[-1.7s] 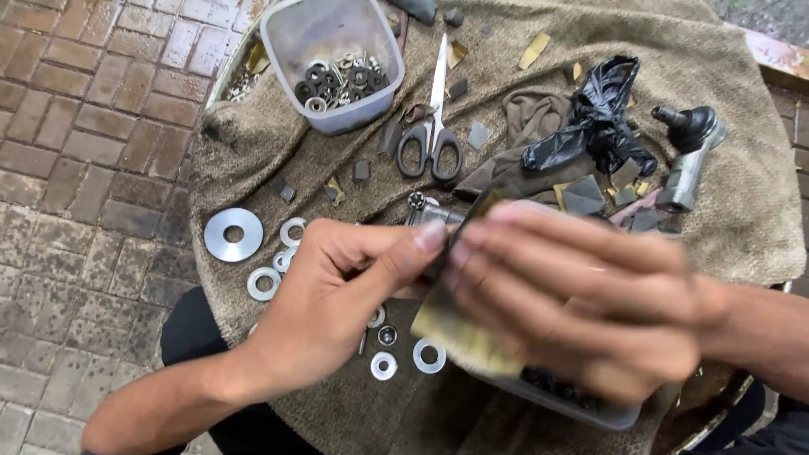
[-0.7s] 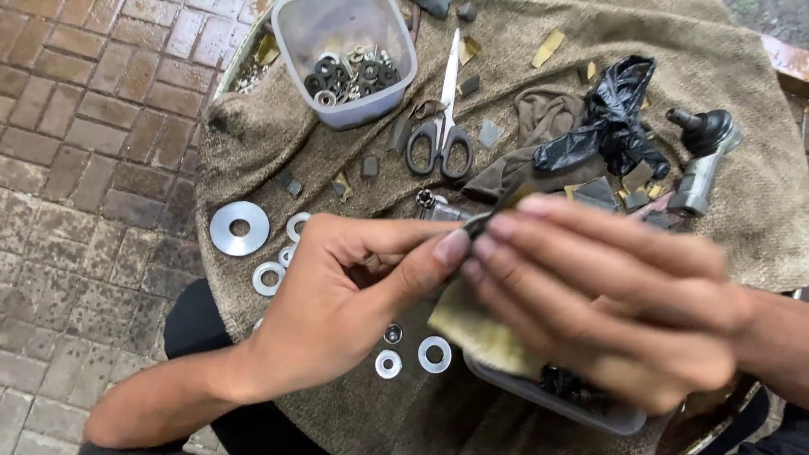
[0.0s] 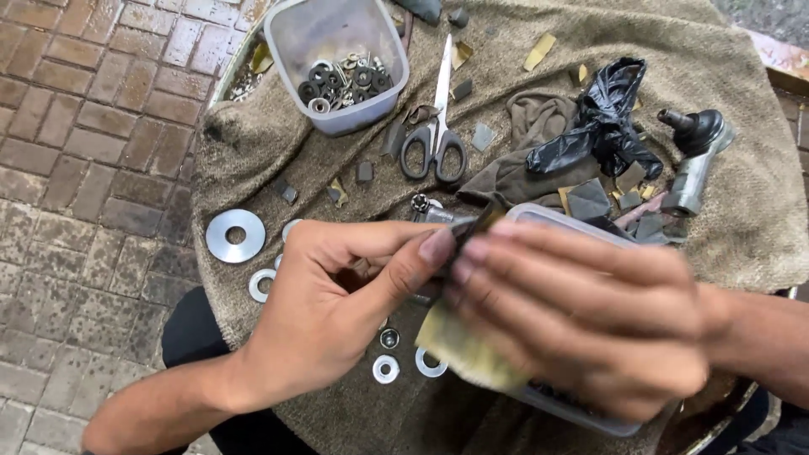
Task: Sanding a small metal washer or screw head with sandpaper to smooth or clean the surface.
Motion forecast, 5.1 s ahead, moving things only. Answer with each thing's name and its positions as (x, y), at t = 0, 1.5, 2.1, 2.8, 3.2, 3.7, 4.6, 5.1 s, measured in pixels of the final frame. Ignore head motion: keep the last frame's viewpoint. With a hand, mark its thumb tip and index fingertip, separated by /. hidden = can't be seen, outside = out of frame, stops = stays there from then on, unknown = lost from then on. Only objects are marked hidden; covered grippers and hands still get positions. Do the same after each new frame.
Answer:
small metal washer: (460, 231) hidden (470, 239) (464, 241) (455, 262) (462, 248) (475, 245) (446, 234)
folded yellow-backed sandpaper: (468, 329) (472, 336) (499, 317) (488, 329) (467, 345) (470, 338) (577, 271) (502, 249)
left hand: (444, 254)/(470, 231) (446, 258)/(482, 288) (459, 269)/(481, 238) (445, 256)/(476, 260) (442, 259)/(428, 328) (437, 248)/(479, 269) (446, 259)/(478, 204) (440, 246)/(445, 220)
right hand: (520, 367)/(468, 288) (491, 350)/(456, 304) (502, 277)/(478, 262) (491, 321)/(465, 290) (468, 335)/(456, 317) (494, 349)/(463, 304) (575, 252)/(536, 203) (558, 254)/(473, 211)

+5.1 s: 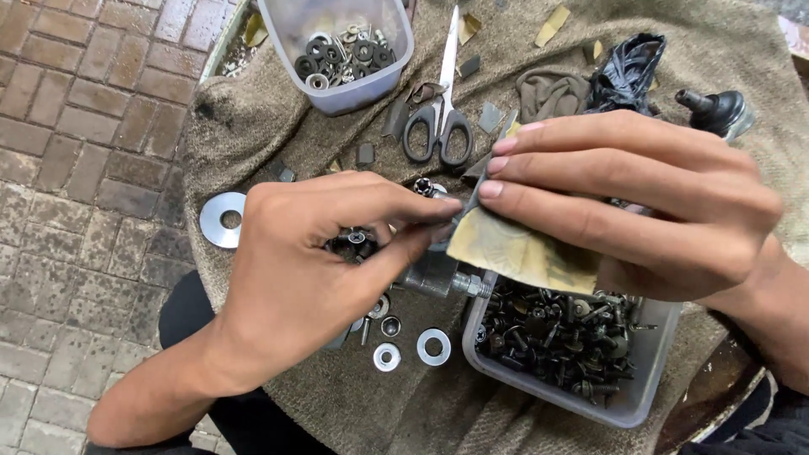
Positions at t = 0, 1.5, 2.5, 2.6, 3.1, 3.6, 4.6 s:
small metal washer: (453, 222) (420, 237) (422, 243) (426, 244) (428, 250) (427, 248) (432, 236)
folded yellow-backed sandpaper: (516, 240) (462, 307) (458, 331) (475, 297) (474, 297) (473, 301) (569, 297)
left hand: (446, 235)/(452, 207) (386, 272)/(402, 271) (377, 301)/(412, 271) (370, 293)/(410, 270) (396, 286)/(412, 276) (385, 289)/(409, 277) (401, 277)/(420, 261)
right hand: (579, 247)/(484, 198) (443, 293)/(435, 275) (437, 318)/(431, 306) (458, 271)/(447, 264) (478, 292)/(446, 259) (451, 279)/(441, 268) (608, 262)/(530, 231)

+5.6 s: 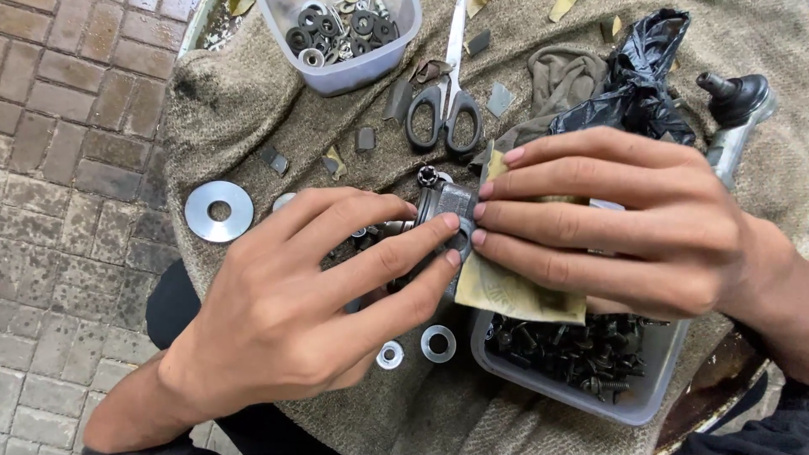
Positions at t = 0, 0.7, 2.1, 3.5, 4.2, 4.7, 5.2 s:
small metal washer: (460, 239) (453, 250) (460, 251) (481, 270) (479, 290) (441, 203) (465, 205)
folded yellow-backed sandpaper: (516, 278) (505, 281) (517, 279) (547, 190) (557, 203) (581, 157) (558, 260)
left hand: (415, 286)/(444, 264) (407, 293)/(437, 278) (420, 282)/(437, 278) (405, 274)/(456, 259) (491, 303)/(474, 292) (411, 206)/(441, 136) (376, 247)/(459, 174)
right hand: (551, 284)/(475, 240) (573, 320)/(469, 243) (555, 294)/(476, 246) (549, 198)/(516, 158) (570, 213)/(523, 167) (575, 137)/(541, 129) (533, 278)/(493, 191)

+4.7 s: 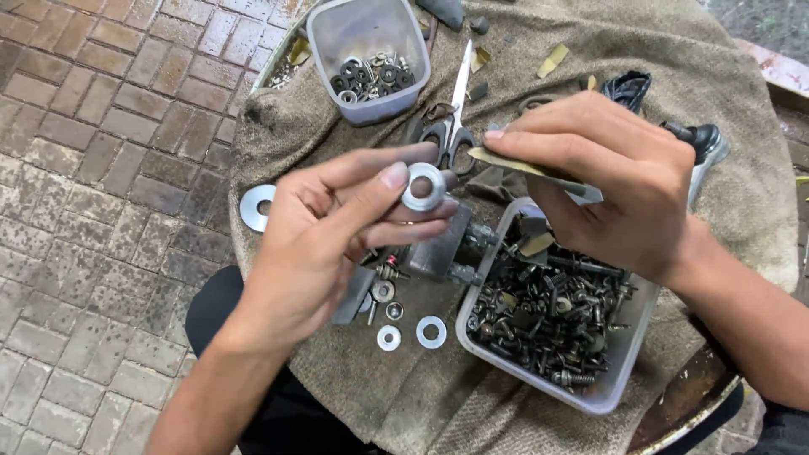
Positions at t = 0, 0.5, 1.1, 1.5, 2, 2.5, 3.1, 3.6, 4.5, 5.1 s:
small metal washer: (422, 187) (439, 191) (433, 196) (430, 200) (429, 209) stops
folded yellow-backed sandpaper: (521, 164) (484, 215) (450, 266) (448, 274) (441, 275) (435, 288) (455, 262) (460, 265) (436, 297) (457, 270)
left hand: (401, 185)/(427, 147) (377, 211)/(441, 175) (383, 251)/(442, 192) (378, 248)/(438, 183) (383, 261)/(443, 192) (384, 272)/(438, 192) (382, 278)/(439, 189) (382, 276)/(439, 191) (384, 272)/(434, 198) (380, 262)/(432, 185)
right hand: (518, 152)/(492, 144) (468, 224)/(449, 173) (433, 267)/(430, 237) (446, 286)/(429, 247) (447, 299)/(424, 251) (451, 293)/(418, 260) (444, 249)/(440, 234) (449, 244)/(445, 232) (454, 299)/(416, 271) (472, 244)/(441, 221)

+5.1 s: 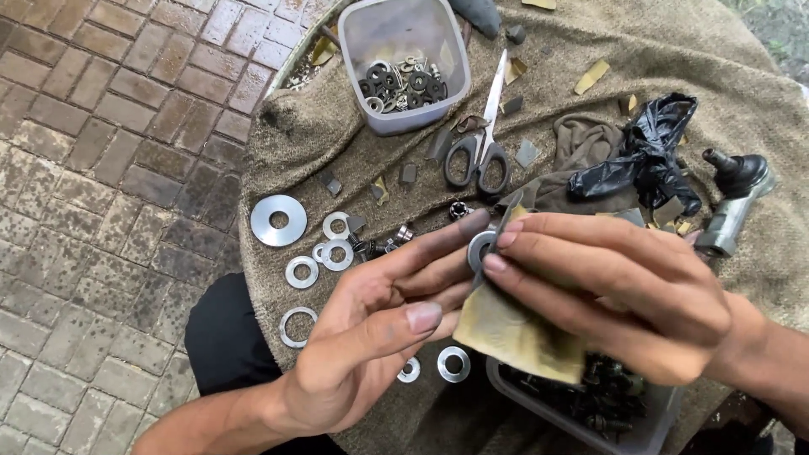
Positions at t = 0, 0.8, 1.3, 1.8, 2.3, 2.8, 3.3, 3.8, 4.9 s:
small metal washer: (483, 253) (480, 256) (481, 252) (481, 252) (482, 254) (482, 272) (482, 289) (482, 305) (484, 280)
folded yellow-backed sandpaper: (516, 324) (501, 347) (500, 355) (501, 365) (501, 369) (496, 371) (496, 378) (505, 393) (530, 346)
left hand: (434, 317)/(482, 219) (428, 316)/(483, 227) (430, 314)/(482, 223) (442, 320)/(482, 223) (444, 324)/(484, 227) (448, 340)/(488, 242) (448, 332)/(492, 241) (465, 309)/(491, 274) (457, 296)/(483, 246)
right hand: (533, 294)/(498, 265) (481, 329)/(473, 296) (490, 339)/(476, 305) (504, 366)/(471, 318) (510, 367)/(470, 316) (518, 357)/(469, 316) (526, 377)/(468, 325) (528, 388)/(482, 335) (542, 316)/(497, 285)

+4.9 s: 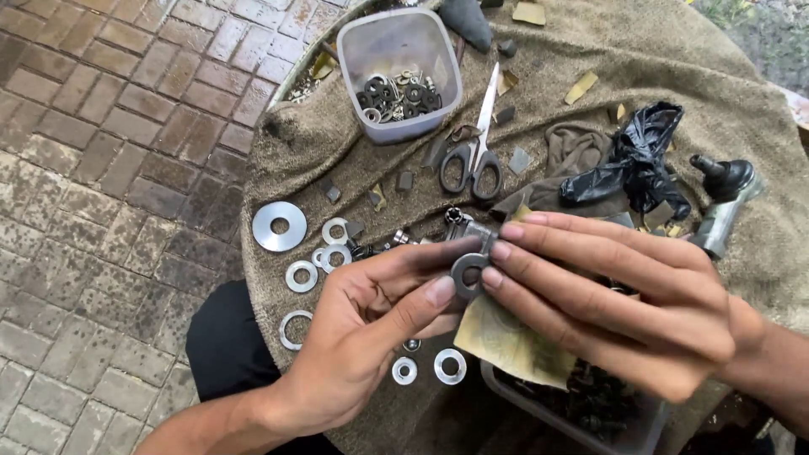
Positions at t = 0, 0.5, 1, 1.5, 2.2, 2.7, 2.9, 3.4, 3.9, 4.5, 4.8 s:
small metal washer: (471, 276) (470, 247) (465, 239) (465, 244) hidden hidden hidden hidden (462, 251) (466, 258) hidden
folded yellow-backed sandpaper: (512, 334) (503, 304) (498, 306) (497, 296) (485, 319) (486, 319) (478, 344) (485, 342) (487, 346) (496, 323) (482, 349)
left hand: (445, 290)/(471, 243) (436, 297)/(467, 220) (435, 300)/(458, 212) (438, 297)/(463, 220) (437, 291)/(463, 217) (433, 296)/(467, 219) (433, 294)/(464, 223) (433, 296)/(464, 227) (433, 291)/(466, 225) (437, 298)/(467, 225) (444, 304)/(472, 234)
right hand: (523, 305)/(481, 277) (507, 287)/(478, 257) (506, 289)/(473, 254) (500, 279)/(474, 243) (486, 288)/(471, 275) (488, 292)/(473, 275) (487, 348)/(456, 308) (483, 342)/(465, 308) (488, 341)/(466, 303) (486, 283)/(476, 269) (472, 343)/(462, 313)

